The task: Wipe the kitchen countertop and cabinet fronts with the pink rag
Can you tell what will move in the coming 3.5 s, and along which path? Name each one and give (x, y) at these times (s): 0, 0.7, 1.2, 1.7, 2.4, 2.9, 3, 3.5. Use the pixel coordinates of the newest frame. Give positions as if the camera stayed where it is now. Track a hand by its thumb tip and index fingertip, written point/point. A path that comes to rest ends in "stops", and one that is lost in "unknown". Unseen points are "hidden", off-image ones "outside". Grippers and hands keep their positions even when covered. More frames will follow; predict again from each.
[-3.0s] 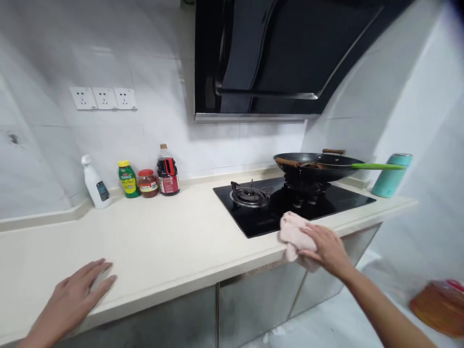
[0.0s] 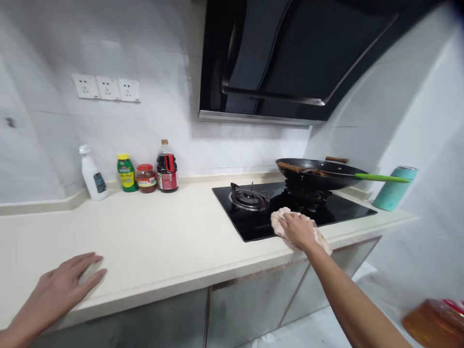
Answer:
pink rag: (296, 229) (223, 229) (198, 200) (121, 248) (209, 227) (130, 267) (111, 289) (221, 266)
left hand: (99, 269)/(101, 261) (99, 280)/(102, 266) (99, 279)/(100, 264) (84, 273)/(86, 258) (92, 269)/(92, 265) (83, 266)/(90, 260) (78, 266)/(88, 260) (85, 268)/(93, 268)
right hand: (282, 220)/(282, 221) (218, 233)/(214, 228) (183, 200)/(188, 198) (92, 268)/(95, 248) (213, 225)/(210, 222) (112, 296)/(127, 261) (89, 331)/(99, 287) (232, 284)/(225, 271)

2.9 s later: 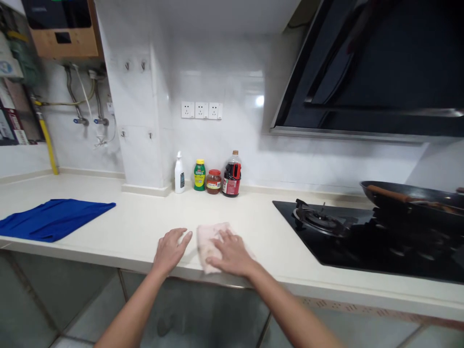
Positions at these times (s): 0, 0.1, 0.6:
pink rag: (216, 246) (205, 258) (291, 276)
right hand: (208, 263)/(211, 242) (196, 281)/(197, 253) (305, 298)/(296, 282)

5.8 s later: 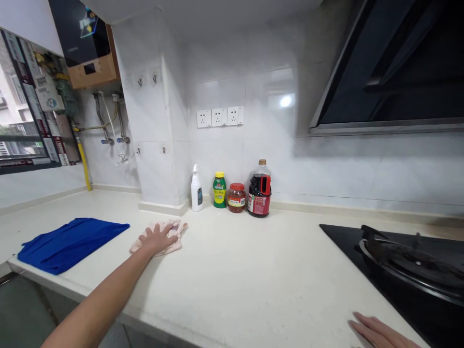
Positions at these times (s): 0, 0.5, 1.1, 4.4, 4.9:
pink rag: (162, 238) (261, 239) (367, 304) (193, 327) (107, 293)
left hand: (177, 236)/(172, 225) (282, 242)/(272, 229) (433, 345)/(398, 298) outside/(200, 339) (110, 316)/(117, 288)

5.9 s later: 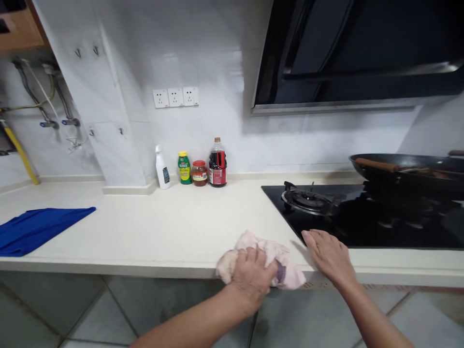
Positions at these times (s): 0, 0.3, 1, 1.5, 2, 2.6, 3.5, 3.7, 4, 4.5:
pink rag: (261, 262) (277, 265) (265, 259) (326, 248) (383, 238) (370, 237) (273, 261) (342, 260) outside (375, 296)
left hand: (271, 287)/(274, 263) (295, 302)/(297, 262) (216, 245)/(214, 239) stops
right hand: (305, 236)/(302, 235) (311, 245)/(301, 237) (246, 282)/(248, 255) unknown

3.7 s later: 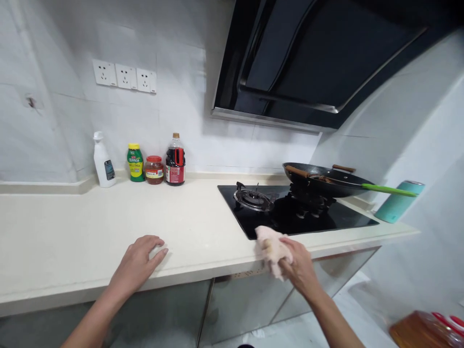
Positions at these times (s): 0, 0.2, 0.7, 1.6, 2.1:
pink rag: (273, 249) (341, 275) (292, 274) (189, 272) (251, 270)
right hand: (279, 254)/(276, 244) (335, 271)/(334, 271) unknown

